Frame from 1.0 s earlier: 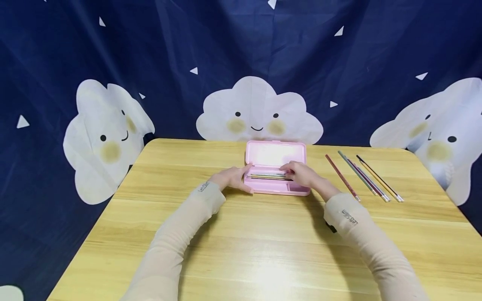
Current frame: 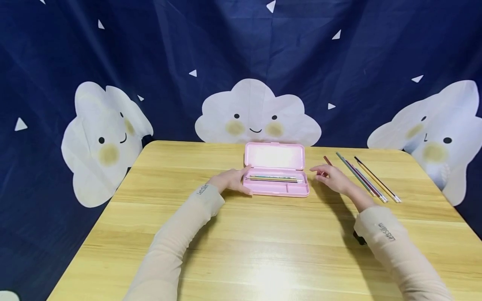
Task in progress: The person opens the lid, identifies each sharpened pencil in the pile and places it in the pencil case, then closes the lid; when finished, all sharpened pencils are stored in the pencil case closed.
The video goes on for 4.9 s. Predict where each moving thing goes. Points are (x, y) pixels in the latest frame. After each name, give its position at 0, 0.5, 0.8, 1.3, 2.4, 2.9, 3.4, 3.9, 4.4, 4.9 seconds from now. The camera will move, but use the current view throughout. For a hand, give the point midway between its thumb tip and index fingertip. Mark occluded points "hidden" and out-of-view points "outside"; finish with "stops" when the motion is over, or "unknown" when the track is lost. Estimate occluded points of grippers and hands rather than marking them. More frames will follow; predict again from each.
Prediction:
pink pencil: (367, 180) (367, 180) (367, 180) (367, 180) (364, 177) (362, 173) (348, 163) (324, 166) (297, 172) (280, 172)
right hand: (313, 174) (336, 174) (348, 174) (361, 175) (365, 180) (366, 175) (351, 166) (325, 169) (299, 172) (283, 174)

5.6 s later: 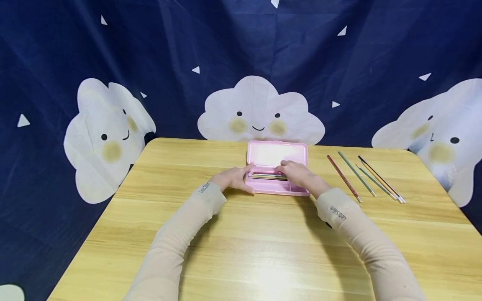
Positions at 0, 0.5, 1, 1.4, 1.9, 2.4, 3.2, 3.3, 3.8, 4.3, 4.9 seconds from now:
light blue pencil: (377, 182) (377, 182) (377, 182) (377, 182) (377, 182) (377, 182) (377, 182) (377, 182) (377, 182) (374, 183) (364, 177)
right hand: (280, 173) (281, 174) (287, 171) (302, 171) (322, 171) (349, 173) (374, 179) (376, 180) (378, 183) (377, 186) (362, 177)

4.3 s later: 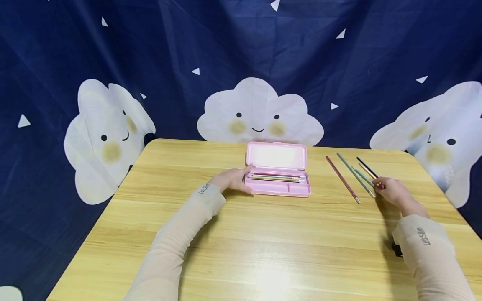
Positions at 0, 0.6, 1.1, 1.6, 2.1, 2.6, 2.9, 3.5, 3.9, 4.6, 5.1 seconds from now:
light blue pencil: (373, 184) (362, 177) (340, 170) (308, 174) (283, 172) stops
right hand: (376, 187) (361, 178) (338, 171) (308, 175) (287, 173) (280, 173) (282, 172) (297, 172) (315, 173) (359, 179) (378, 183)

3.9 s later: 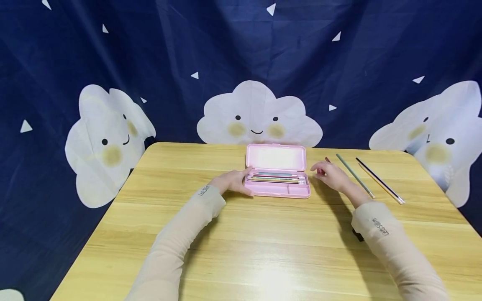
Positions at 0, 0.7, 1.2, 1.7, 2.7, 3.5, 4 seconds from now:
yellow pencil: (381, 183) (381, 183) (381, 183) (379, 182) hidden (340, 173) (313, 174)
right hand: (314, 174) (358, 179) (377, 183) (381, 187) unknown

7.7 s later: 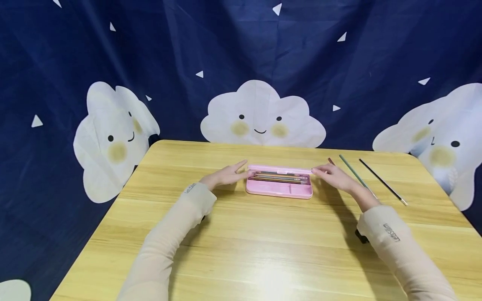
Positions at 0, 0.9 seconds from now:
right hand: (313, 170) (308, 182)

